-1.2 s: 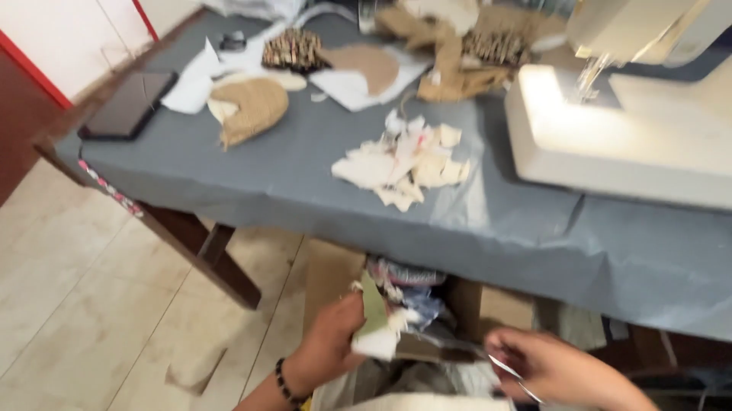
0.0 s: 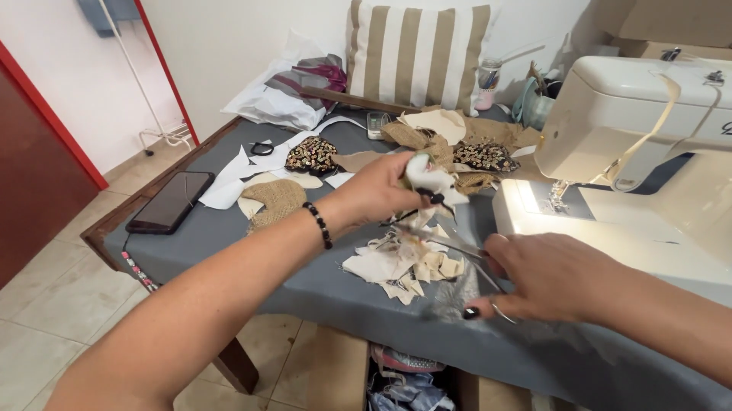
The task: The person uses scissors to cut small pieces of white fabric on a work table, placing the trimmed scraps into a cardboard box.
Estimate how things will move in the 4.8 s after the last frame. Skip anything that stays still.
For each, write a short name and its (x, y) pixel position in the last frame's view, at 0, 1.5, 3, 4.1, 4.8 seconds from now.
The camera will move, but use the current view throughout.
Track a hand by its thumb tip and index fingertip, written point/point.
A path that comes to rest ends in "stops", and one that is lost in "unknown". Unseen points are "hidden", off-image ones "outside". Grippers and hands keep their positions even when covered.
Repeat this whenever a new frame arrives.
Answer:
metal scissors: (463, 251) (459, 172) (492, 189) (446, 236) (456, 253)
green and white fabric scraps: (428, 179) (411, 183) (437, 184) (404, 201) (409, 206)
left hand: (433, 204)/(440, 176) (415, 211)/(424, 180) (396, 232)/(392, 206) (409, 207)/(413, 200) (407, 224)/(411, 213)
right hand: (469, 309)/(507, 275) (426, 202)/(450, 180) (462, 197)/(482, 188) (435, 275)/(466, 275) (452, 302)/(483, 285)

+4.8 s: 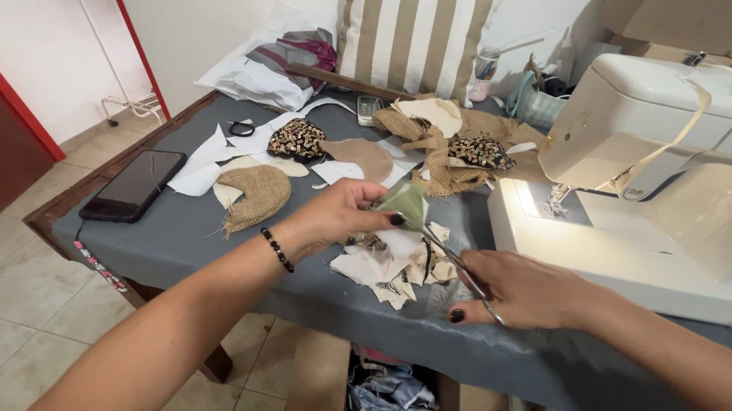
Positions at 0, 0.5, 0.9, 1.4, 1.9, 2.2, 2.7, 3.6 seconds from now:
metal scissors: (452, 258) (436, 253) (443, 261) (445, 259) (430, 256) (439, 259) (455, 261) (496, 272)
green and white fabric scraps: (405, 205) (402, 224) (396, 231) (400, 204) (391, 226) (398, 220) (406, 218) (377, 182)
left hand: (402, 226)/(407, 213) (407, 233)/(401, 225) (400, 239)/(396, 230) (391, 210)/(384, 201) (397, 225)/(390, 216) (394, 228)/(393, 218) (396, 218)/(404, 207) (381, 193)/(395, 174)
right hand: (448, 311)/(478, 292) (433, 291)/(467, 289) (446, 301)/(481, 301) (445, 296)/(462, 306) (421, 280)/(450, 297) (435, 294)/(464, 303) (452, 321)/(492, 290) (517, 329)/(547, 308)

